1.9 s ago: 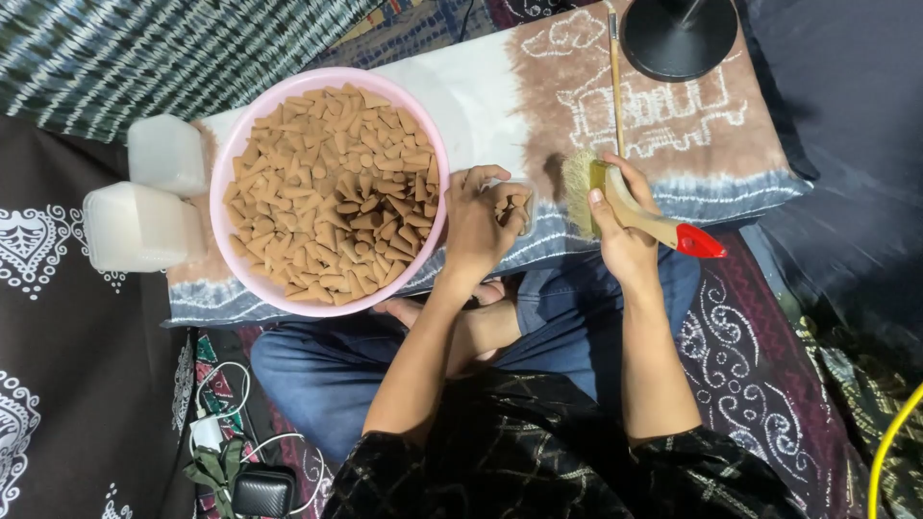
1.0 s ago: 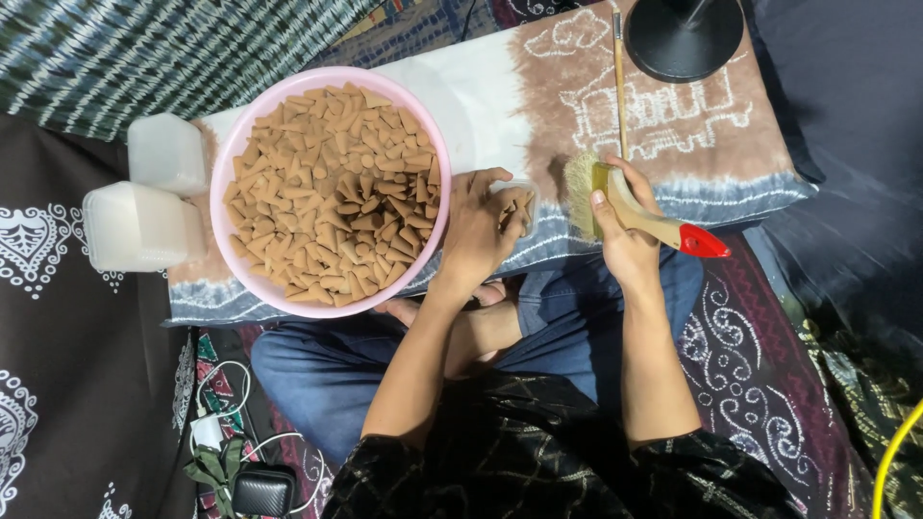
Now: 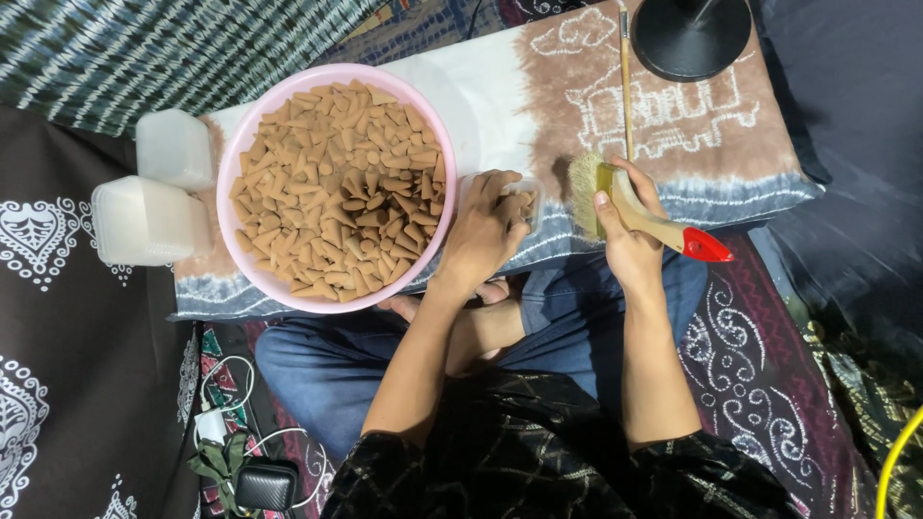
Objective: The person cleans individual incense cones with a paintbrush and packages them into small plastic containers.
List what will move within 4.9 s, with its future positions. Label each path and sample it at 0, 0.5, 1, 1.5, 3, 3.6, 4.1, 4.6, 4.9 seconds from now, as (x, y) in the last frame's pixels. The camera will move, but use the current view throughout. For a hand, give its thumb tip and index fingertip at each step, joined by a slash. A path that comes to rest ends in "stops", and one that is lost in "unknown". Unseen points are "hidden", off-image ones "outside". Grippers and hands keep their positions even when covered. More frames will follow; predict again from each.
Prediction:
wide paintbrush with red-tipped handle: (632, 213) (596, 180) (413, 210) (390, 223) (428, 218) (413, 218) (430, 212) (410, 220) (408, 218)
left hand: (518, 214)/(522, 209) (360, 237)/(376, 266) (278, 259)/(285, 257) (296, 252)/(282, 246) (357, 263)/(347, 261) (364, 265)/(346, 261) (334, 270)/(320, 259) (356, 254)/(341, 243) (361, 252)/(346, 244)
right hand: (598, 188)/(614, 155) (542, 186)/(583, 146) (363, 199)/(388, 194) (350, 231)/(362, 208) (361, 196)/(389, 215) (343, 197)/(379, 207) (355, 188)/(394, 201) (334, 209)/(379, 218) (332, 206)/(379, 217)

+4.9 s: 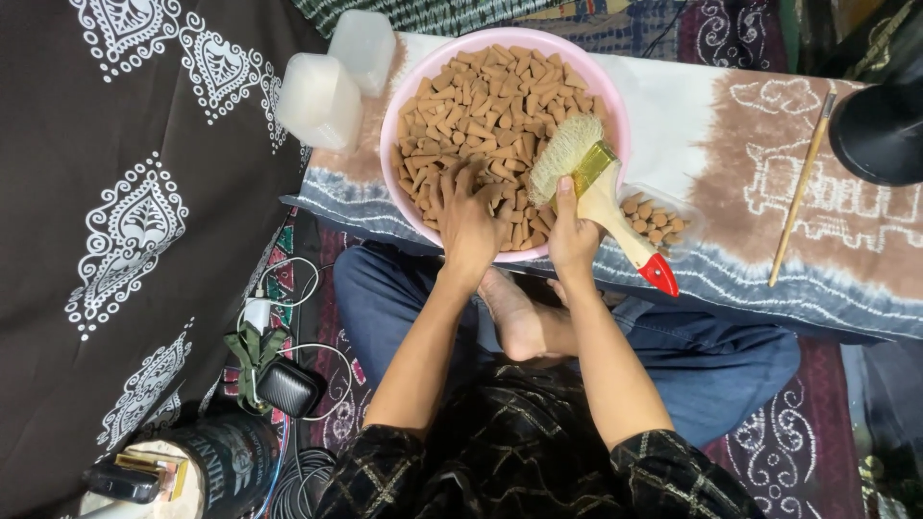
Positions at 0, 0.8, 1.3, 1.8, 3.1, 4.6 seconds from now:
wide paintbrush with red-tipped handle: (600, 192) (617, 192) (620, 196) (617, 194) (610, 195) (619, 205)
left hand: (511, 206)/(504, 193) (529, 224)/(523, 209) (505, 213)/(500, 199) (489, 203)/(496, 190) (493, 205)/(477, 176) (480, 245)/(449, 199)
right hand: (558, 148)/(556, 181) (585, 182)/(583, 173) (593, 154)/(570, 179) (575, 158)/(580, 172) (567, 153)/(573, 177) (579, 170)/(584, 182)

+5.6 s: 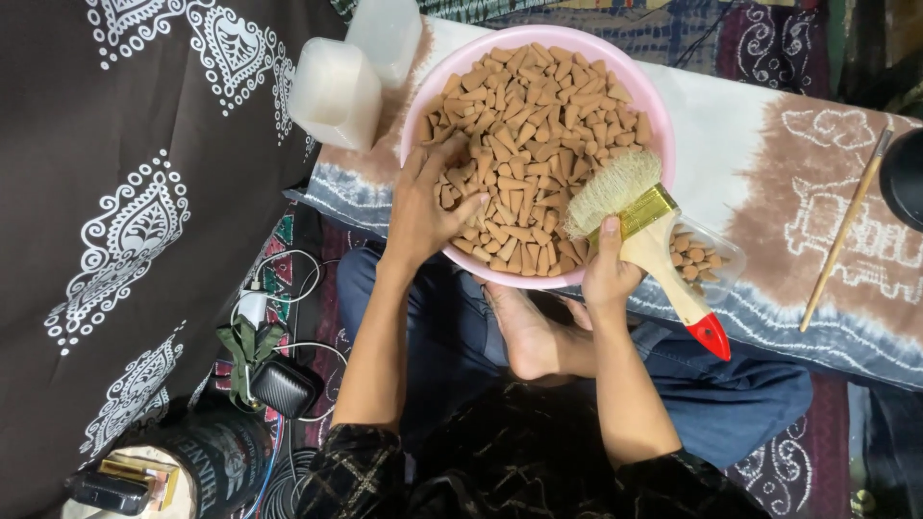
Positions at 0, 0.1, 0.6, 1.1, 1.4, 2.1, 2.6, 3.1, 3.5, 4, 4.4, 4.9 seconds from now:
left hand: (494, 196)/(468, 140) (481, 204)/(466, 153) (487, 243)/(481, 225) (491, 239)/(485, 233) (481, 223)/(483, 222) (487, 214)/(481, 202) (494, 240)/(493, 225) (488, 236)/(483, 219) (540, 248)/(535, 192) (508, 176)/(502, 156) (556, 225)/(544, 201) (536, 203)/(521, 177)
right hand: (601, 225)/(626, 209) (600, 228)/(626, 213) (597, 229)/(623, 214) (593, 227)/(621, 210) (590, 224)/(614, 209) (590, 222)/(614, 207) (593, 207)/(605, 210) (588, 216)/(606, 209) (593, 222)/(608, 212) (594, 223)/(621, 210) (625, 232)/(656, 222) (620, 230)/(654, 223)

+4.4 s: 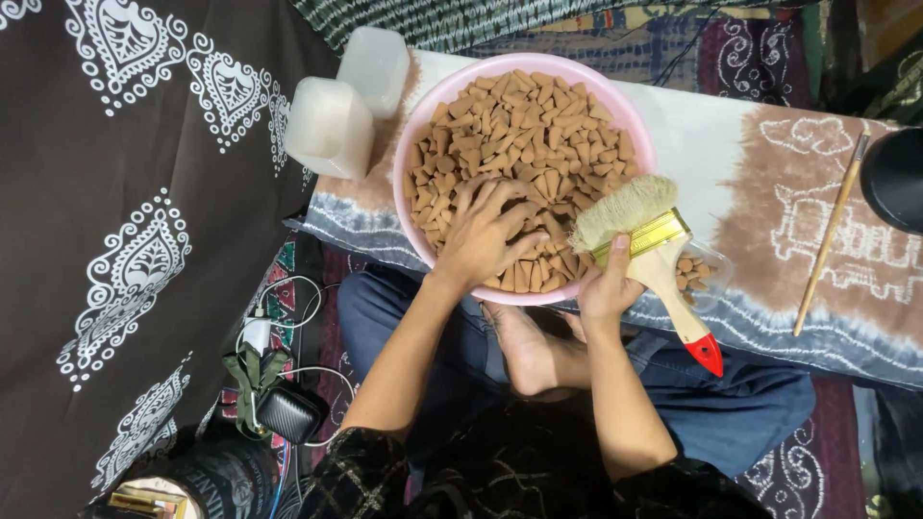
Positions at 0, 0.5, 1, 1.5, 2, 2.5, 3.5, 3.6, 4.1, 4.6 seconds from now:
wide paintbrush with red-tipped handle: (650, 258) (646, 258) (644, 252) (640, 251) (643, 250) (640, 247) stops
left hand: (546, 235)/(533, 213) (524, 216)/(509, 191) (503, 195)/(492, 174) (513, 246)/(507, 223) (505, 191)/(490, 190) (509, 226)/(503, 202) (488, 186)/(485, 174) (486, 184)/(478, 172) (532, 283)/(523, 241) (536, 258)/(530, 232)
right hand: (617, 240)/(647, 228) (612, 238)/(645, 229) (603, 236)/(644, 223) (601, 236)/(636, 223) (599, 235)/(636, 221) (598, 237)/(631, 222) (593, 236)/(625, 219) (595, 235)/(625, 218) (597, 240)/(630, 224) (592, 234)/(621, 218)

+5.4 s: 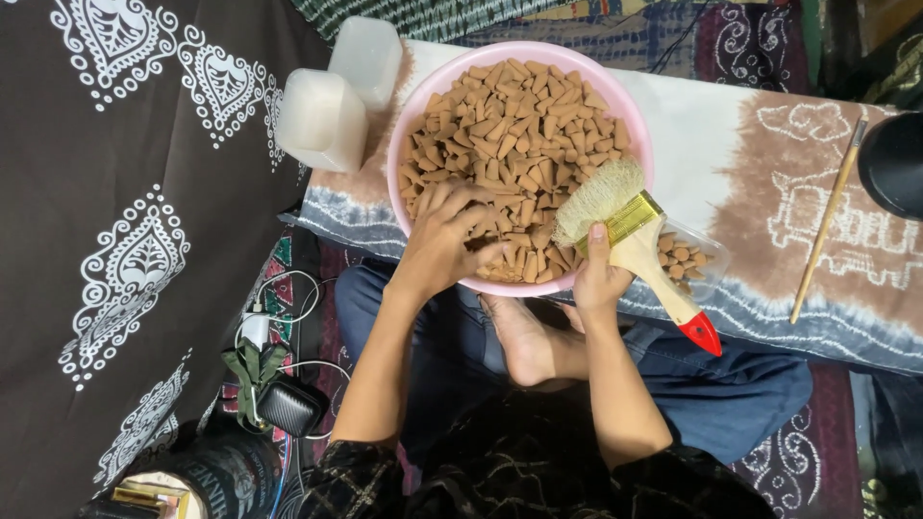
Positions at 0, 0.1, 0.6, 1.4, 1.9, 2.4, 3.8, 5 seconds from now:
wide paintbrush with red-tipped handle: (635, 241) (639, 241) (654, 250) (651, 245) (651, 246) (662, 247) (727, 233) (713, 237)
left hand: (508, 245)/(491, 223) (501, 267)/(497, 241) (487, 223)/(488, 213) (527, 220)/(526, 217) (543, 231)/(548, 212) (542, 232)/(537, 228) (608, 251)/(607, 223) (585, 255)/(579, 216)
right hand: (590, 231)/(623, 215) (594, 232)/(628, 216) (630, 226)/(656, 215) (615, 226)/(643, 215) (614, 226)/(646, 215) (632, 224)/(666, 215) (707, 216)/(682, 204) (695, 211)/(665, 211)

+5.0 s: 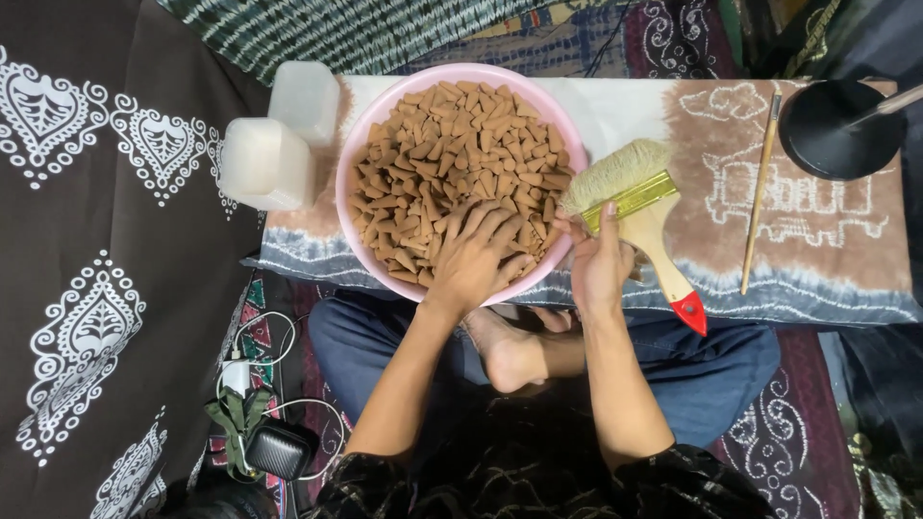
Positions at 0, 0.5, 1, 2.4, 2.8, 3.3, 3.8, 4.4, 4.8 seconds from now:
wide paintbrush with red-tipped handle: (640, 221) (617, 220) (617, 225) (572, 230) (552, 271) (483, 302) (516, 283) (525, 277) (521, 301)
left hand: (532, 255)/(520, 219) (521, 254)/(510, 217) (505, 250)/(504, 235) (510, 232)/(489, 213) (519, 286)/(508, 280) (454, 289)/(459, 285) (486, 281)/(472, 301) (457, 262)/(448, 283) (449, 256)/(457, 284)
right hand: (617, 198)/(594, 203) (592, 189)/(564, 200) (590, 205)/(568, 212) (537, 208)/(536, 206) (525, 258)/(542, 226) (461, 284)/(489, 248) (500, 265)/(516, 233) (502, 260)/(522, 235) (492, 280)/(516, 242)

